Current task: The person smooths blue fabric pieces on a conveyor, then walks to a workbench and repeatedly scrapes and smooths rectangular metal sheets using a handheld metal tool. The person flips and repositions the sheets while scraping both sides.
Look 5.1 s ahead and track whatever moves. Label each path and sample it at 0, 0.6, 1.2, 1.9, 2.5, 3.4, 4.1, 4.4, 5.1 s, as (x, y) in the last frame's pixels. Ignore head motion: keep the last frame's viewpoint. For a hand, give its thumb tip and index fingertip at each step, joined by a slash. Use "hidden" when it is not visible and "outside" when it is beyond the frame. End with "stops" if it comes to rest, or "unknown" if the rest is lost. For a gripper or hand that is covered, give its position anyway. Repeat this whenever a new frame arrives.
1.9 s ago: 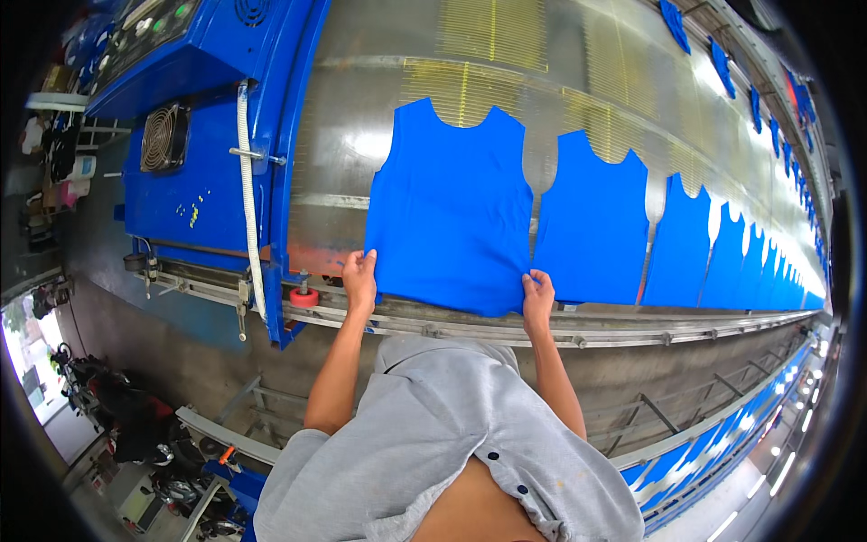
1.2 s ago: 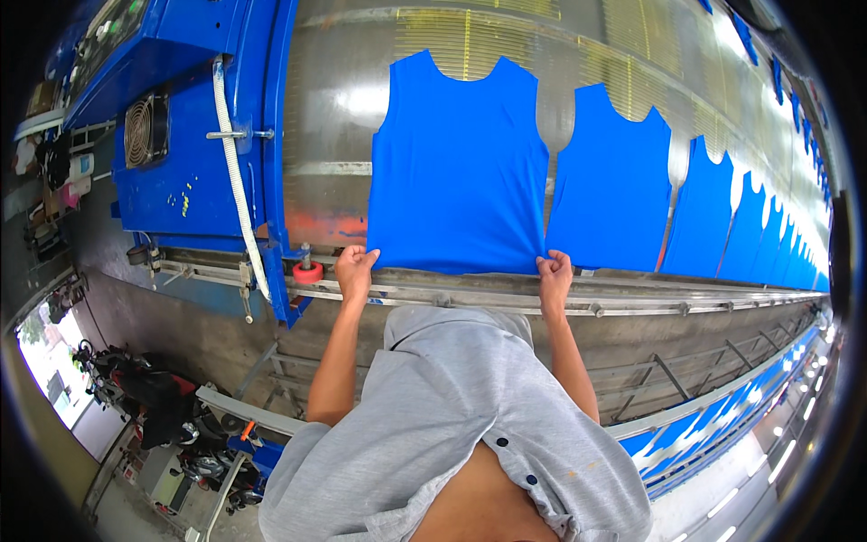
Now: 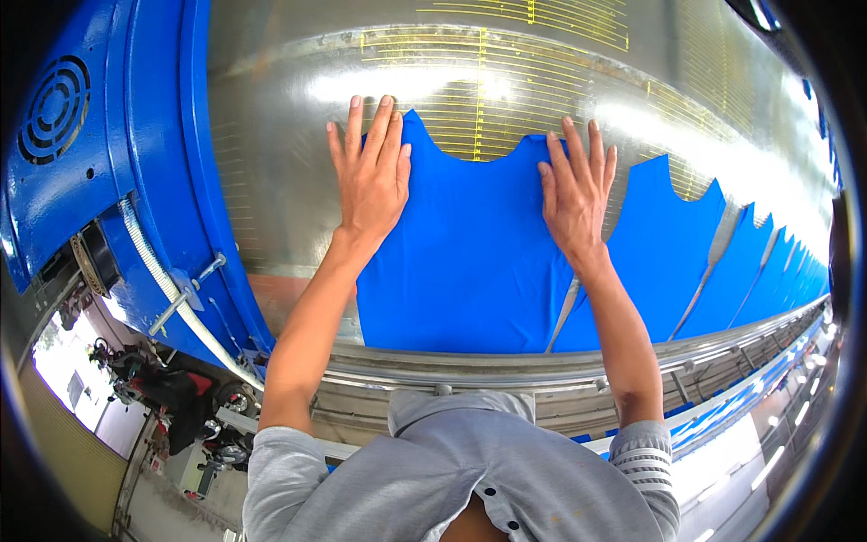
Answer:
blue sleeveless shirt fabric panel: (465, 247) (467, 245) (467, 246) (466, 247) (466, 247) (469, 259) (483, 264) stops
left hand: (414, 146)/(400, 115) (402, 117)/(399, 116) (405, 120)/(402, 113) (484, 249)/(480, 191) (451, 356)/(457, 321) (527, 363)/(551, 328) (424, 190)/(383, 151) (406, 270)/(369, 244) (464, 267)/(434, 258)
right hand: (541, 165)/(549, 134) (561, 133)/(564, 130) (559, 132)/(561, 131) (482, 230)/(491, 180) (478, 350)/(482, 331) (589, 231)/(595, 227) (476, 211)/(524, 167) (472, 321)/(505, 285) (598, 377)/(586, 362)

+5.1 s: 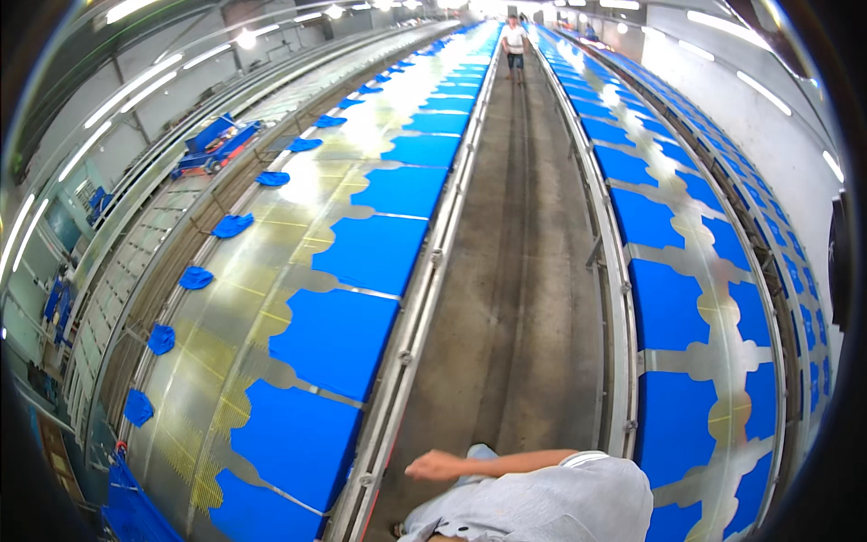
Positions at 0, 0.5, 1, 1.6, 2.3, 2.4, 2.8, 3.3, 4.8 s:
left hand: (319, 534)/outside (388, 339)/(375, 335) (500, 205)/(499, 207) (517, 188)/(515, 192) (544, 120)/(544, 122) (546, 119)/(545, 121) (542, 116)/(541, 119) (544, 106)/(544, 109) unknown
right hand: (405, 470)/(409, 474) (500, 336)/(503, 349) (559, 334)/(555, 346) (560, 207)/(559, 215) (556, 166)/(556, 171) (553, 154)/(554, 159) (548, 108)/(547, 111) (556, 107)/(555, 110) (530, 77)/(529, 79)

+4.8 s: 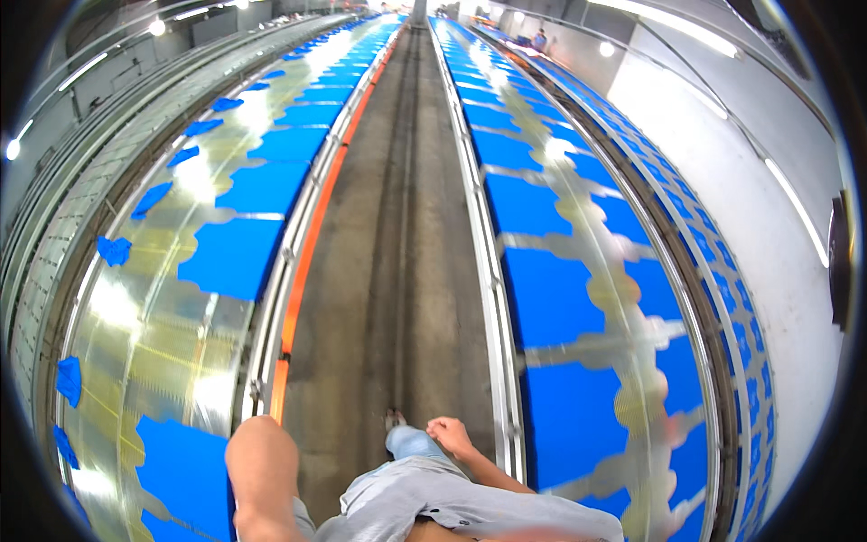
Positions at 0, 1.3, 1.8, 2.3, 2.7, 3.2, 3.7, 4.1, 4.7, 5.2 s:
right hand: (432, 426)/(428, 427) (437, 55)/(442, 41) (418, 129)/(416, 133) (443, 81)/(450, 84) (471, 28)/(481, 26) (440, 33)/(448, 27) (428, 42)/(430, 40) (421, 55)/(419, 56) (421, 53)/(420, 54) (422, 45)/(420, 46)

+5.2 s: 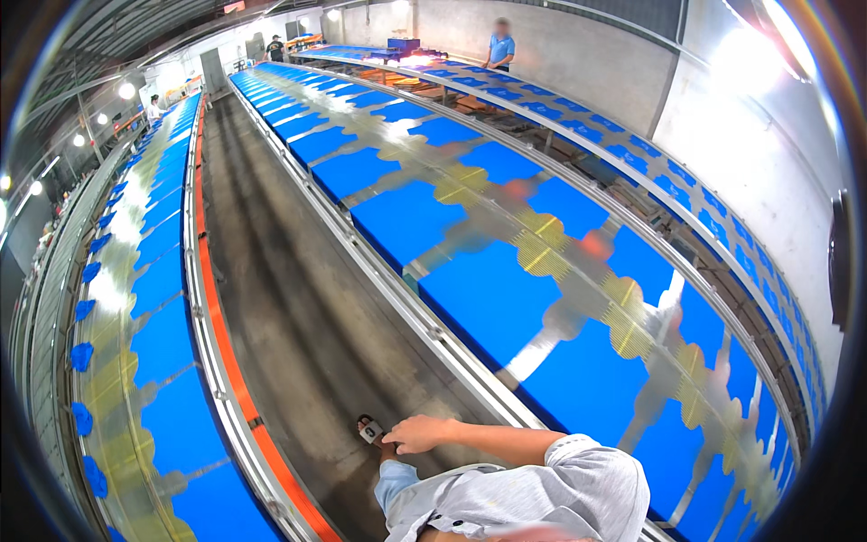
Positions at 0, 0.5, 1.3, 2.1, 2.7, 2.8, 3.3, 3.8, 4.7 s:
left hand: (391, 523)/(394, 523) (272, 373)/(274, 374) (258, 302)/(260, 304) (248, 207)/(248, 217) (232, 194)/(232, 194) (229, 180)/(229, 181) (221, 167)/(221, 169) (219, 170)/(220, 169) (212, 137)/(212, 139)
right hand: (402, 453)/(387, 442) (327, 363)/(320, 357) (312, 95)/(313, 94) (278, 153)/(278, 156) (247, 143)/(246, 145) (239, 146)/(238, 148) (241, 129)/(241, 132) (242, 130)/(242, 132) (237, 118)/(237, 120)

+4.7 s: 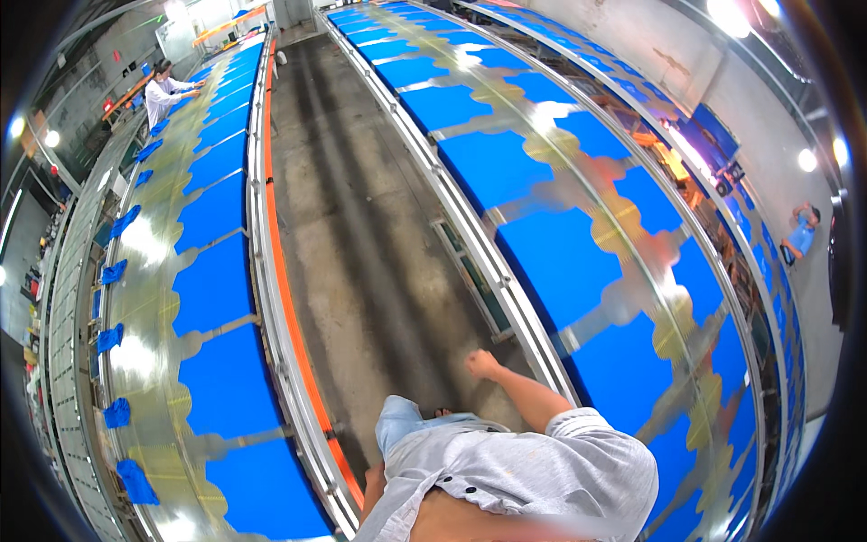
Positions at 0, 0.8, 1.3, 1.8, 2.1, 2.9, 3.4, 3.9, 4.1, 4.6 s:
left hand: (387, 461)/(389, 463) (296, 192)/(298, 195) (302, 192)/(302, 195) (286, 94)/(287, 95) (291, 100)/(291, 102) (287, 56)/(287, 58) (286, 63)/(285, 63) (284, 43)/(284, 45) (287, 38)/(287, 39) (289, 36)/(289, 37)
right hand: (468, 362)/(468, 366) (405, 252)/(410, 256) (341, 102)/(341, 106) (360, 131)/(362, 134) (338, 86)/(341, 87) (331, 70)/(334, 70) (312, 31)/(313, 33) (316, 43)/(317, 46) (319, 41)/(320, 44) (302, 17)/(301, 19)

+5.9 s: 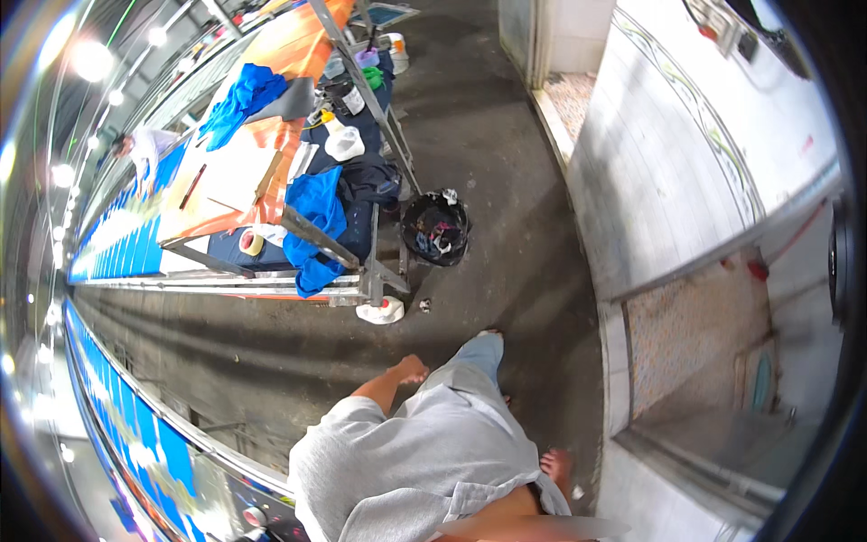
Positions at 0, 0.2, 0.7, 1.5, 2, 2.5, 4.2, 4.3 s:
left hand: (426, 373)/(423, 377) (445, 376)/(444, 378) (494, 211)/(491, 217) (490, 166)/(492, 172) (458, 75)/(458, 79) (453, 62)/(452, 65) (378, 6)/(380, 7) (364, 4)/(365, 5)
right hand: (555, 451)/(554, 448) (639, 386)/(636, 385) (584, 287)/(582, 290) (539, 84)/(537, 88) (542, 82)/(542, 87) (491, 33)/(493, 34) outside outside

